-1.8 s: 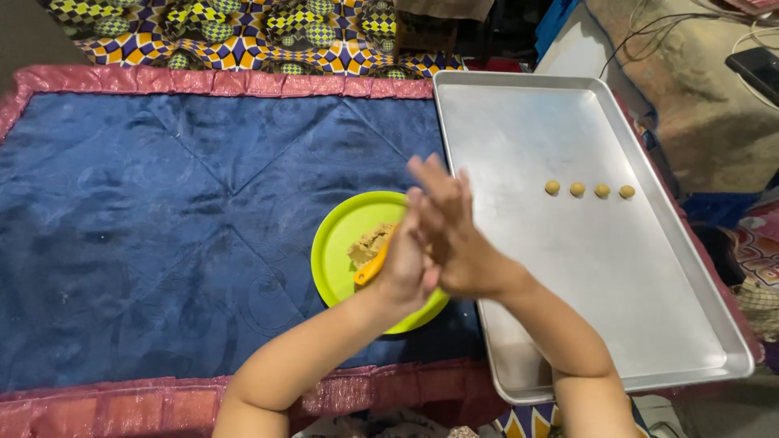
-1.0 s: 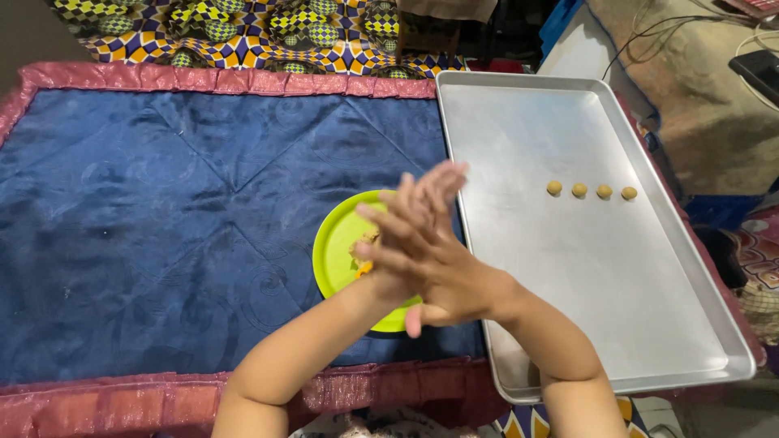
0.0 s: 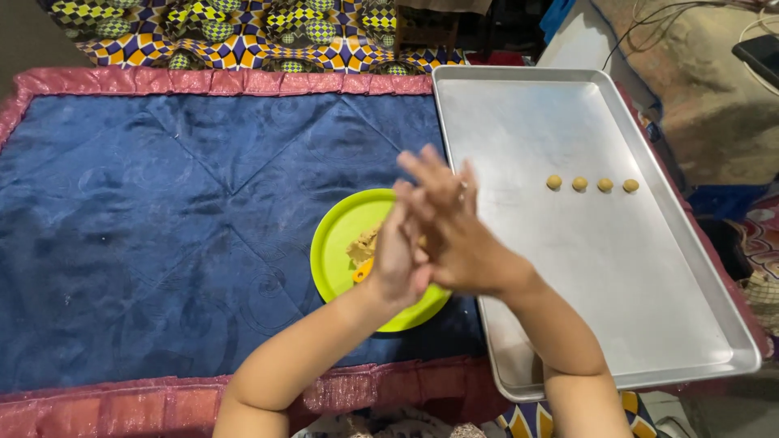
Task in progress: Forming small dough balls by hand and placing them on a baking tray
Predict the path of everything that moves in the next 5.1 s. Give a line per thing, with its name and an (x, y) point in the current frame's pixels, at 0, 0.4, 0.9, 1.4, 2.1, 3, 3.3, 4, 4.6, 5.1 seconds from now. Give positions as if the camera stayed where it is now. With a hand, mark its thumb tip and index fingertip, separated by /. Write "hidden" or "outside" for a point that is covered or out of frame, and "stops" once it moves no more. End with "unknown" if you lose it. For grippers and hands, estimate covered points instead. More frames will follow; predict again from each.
left hand: (415, 197)/(458, 178) (402, 193)/(448, 176) (432, 228)/(473, 195) (423, 231)/(470, 198) (439, 220)/(475, 198) (404, 236)/(440, 196) (411, 233)/(443, 203) (430, 238)/(465, 187) (402, 206)/(453, 176) (431, 214)/(461, 186)
right hand: (415, 285)/(393, 193) (406, 286)/(382, 213) (413, 298)/(381, 213) (412, 269)/(390, 193) (409, 275)/(385, 197) (404, 330)/(359, 244) (406, 277)/(377, 209) (410, 289)/(384, 199) (414, 319)/(364, 235) (413, 284)/(387, 193)

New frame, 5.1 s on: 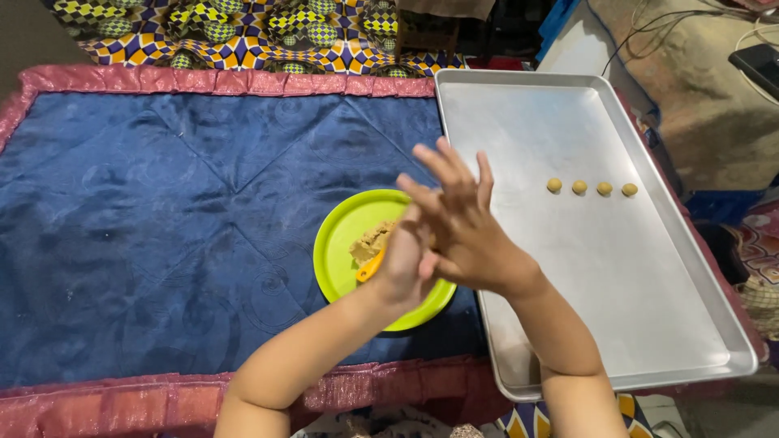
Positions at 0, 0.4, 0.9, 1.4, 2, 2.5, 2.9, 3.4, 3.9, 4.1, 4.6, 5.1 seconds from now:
left hand: (435, 213)/(464, 186) (423, 210)/(460, 187) (416, 221)/(473, 194) (420, 280)/(451, 178) (415, 235)/(462, 201) (414, 209)/(462, 189) (415, 261)/(470, 203) (406, 217)/(454, 175) (413, 279)/(483, 203) (392, 242)/(439, 237) (424, 232)/(471, 200) (418, 197)/(455, 185)
right hand: (418, 281)/(393, 191) (411, 286)/(385, 211) (415, 341)/(357, 263) (413, 282)/(386, 206) (415, 331)/(359, 255) (420, 280)/(387, 199) (413, 285)/(387, 199) (416, 323)/(362, 236) (420, 303)/(381, 209) (417, 311)/(376, 214) (424, 299)/(384, 203) (420, 279)/(391, 188)

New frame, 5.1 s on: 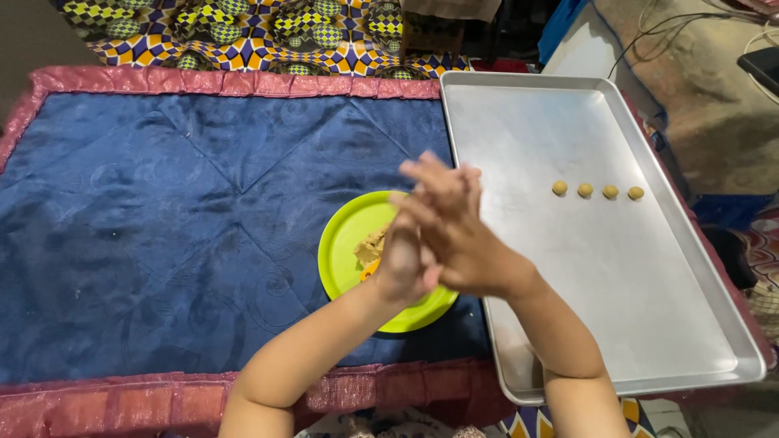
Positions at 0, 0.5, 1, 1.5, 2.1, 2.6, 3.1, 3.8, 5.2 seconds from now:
small round dough ball: hidden (406, 211) (468, 201) (462, 209) (463, 217) (467, 227) (465, 229) (464, 231) (461, 238)
left hand: (421, 195)/(458, 182) (400, 167)/(430, 157) (457, 200)/(465, 157) (469, 215)/(476, 171) (472, 234)/(476, 177) (467, 230)/(481, 180) (468, 225)/(478, 188) (457, 219)/(478, 188) (453, 221)/(486, 191)
right hand: (422, 277)/(393, 185) (417, 236)/(411, 192) (441, 212)/(452, 177) (444, 211)/(461, 188) (448, 221)/(477, 201) (446, 223)/(471, 206) (445, 219)/(459, 212) (446, 221)/(463, 217) (445, 224)/(454, 221)

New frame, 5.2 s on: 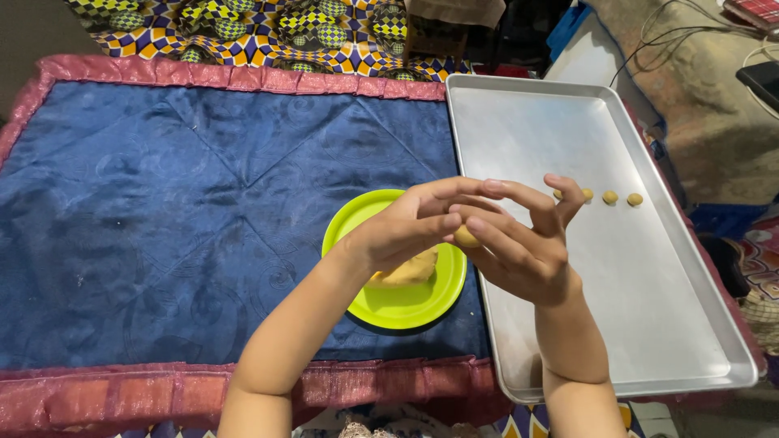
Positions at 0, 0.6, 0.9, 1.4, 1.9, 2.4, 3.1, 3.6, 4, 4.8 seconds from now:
small round dough ball: (466, 236) (470, 232) (467, 232) (465, 228) (465, 231) (476, 225) (507, 173) (534, 175) (526, 182) (525, 187)
left hand: (459, 219)/(491, 191) (463, 219)/(484, 193) (467, 218)/(486, 189) (466, 222)/(488, 187) (462, 221)/(487, 194) (467, 216)/(496, 195) (443, 170)/(465, 152) (454, 187)/(470, 166) (456, 193)/(474, 175) (450, 192)/(468, 172)
right hand: (450, 222)/(461, 219) (451, 222)/(471, 215) (447, 220)/(463, 216) (450, 219)/(470, 216) (447, 227)/(477, 214) (456, 231)/(496, 193) (494, 180)/(507, 155) (532, 184)/(532, 170) (519, 192)/(522, 179) (546, 189)/(545, 181)

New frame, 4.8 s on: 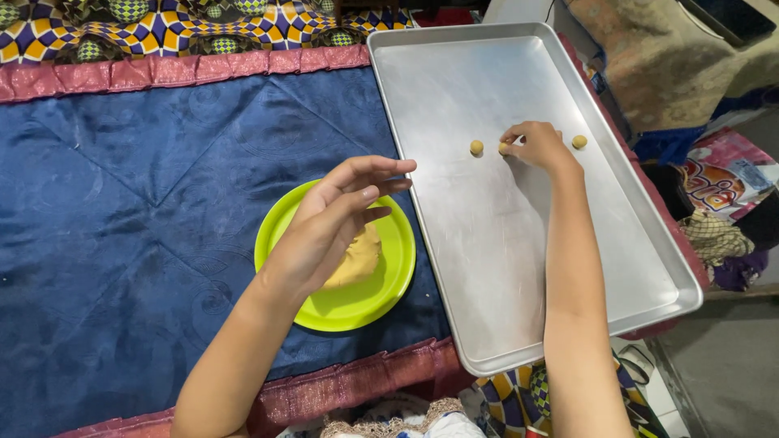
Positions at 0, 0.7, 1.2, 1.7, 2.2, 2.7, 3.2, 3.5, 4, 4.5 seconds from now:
orange plastic measuring spoon: hidden hidden hidden hidden (335, 243) (316, 230) (264, 213) (272, 215) (277, 218) (279, 218)
left hand: (374, 191)/(395, 161) (378, 194)/(403, 162) (381, 197)/(405, 169) (379, 221)/(398, 190) (322, 251)/(318, 237) (303, 255)/(303, 253) (249, 233)/(261, 229) (255, 235)/(267, 234) (261, 238)/(273, 237) (264, 236)/(274, 235)
right hand: (503, 150)/(502, 142) (478, 145)/(476, 136) (588, 96)/(582, 82) (533, 143)/(524, 126) (351, 226)/(345, 217) (332, 222)/(320, 202) (318, 244)/(321, 238) (317, 235)/(320, 230) (330, 229)/(310, 218) (340, 231)/(327, 220)

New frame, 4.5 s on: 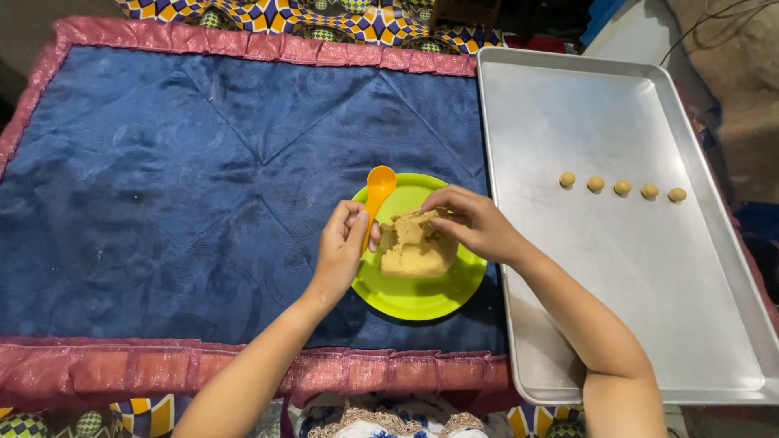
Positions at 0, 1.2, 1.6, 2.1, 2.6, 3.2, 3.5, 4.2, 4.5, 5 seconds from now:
orange plastic measuring spoon: (376, 200) (383, 203) (386, 204) (389, 207) (391, 208) (394, 210) (397, 212) (403, 217) (412, 225) (412, 235)
small rough piece of dough: (428, 218) (460, 220) (459, 203) (464, 208) (471, 203) (471, 201) (486, 191) (459, 211) (444, 221) (428, 220)
left hand: (363, 212)/(371, 214) (368, 216)/(378, 219) (370, 216)/(378, 220) (372, 219)/(381, 224) (373, 220)/(382, 225) (376, 223)/(384, 229) (379, 224)/(387, 230) (382, 229)/(390, 236) (389, 235)/(397, 242) (395, 242)/(402, 248)
right hand: (435, 221)/(424, 209) (463, 213)/(443, 210) (460, 222)/(446, 185) (471, 217)/(452, 195) (471, 199)/(458, 196) (474, 198)/(461, 194) (462, 205)/(462, 178) (452, 213)/(441, 186) (445, 222)/(432, 199) (428, 231)/(433, 214)

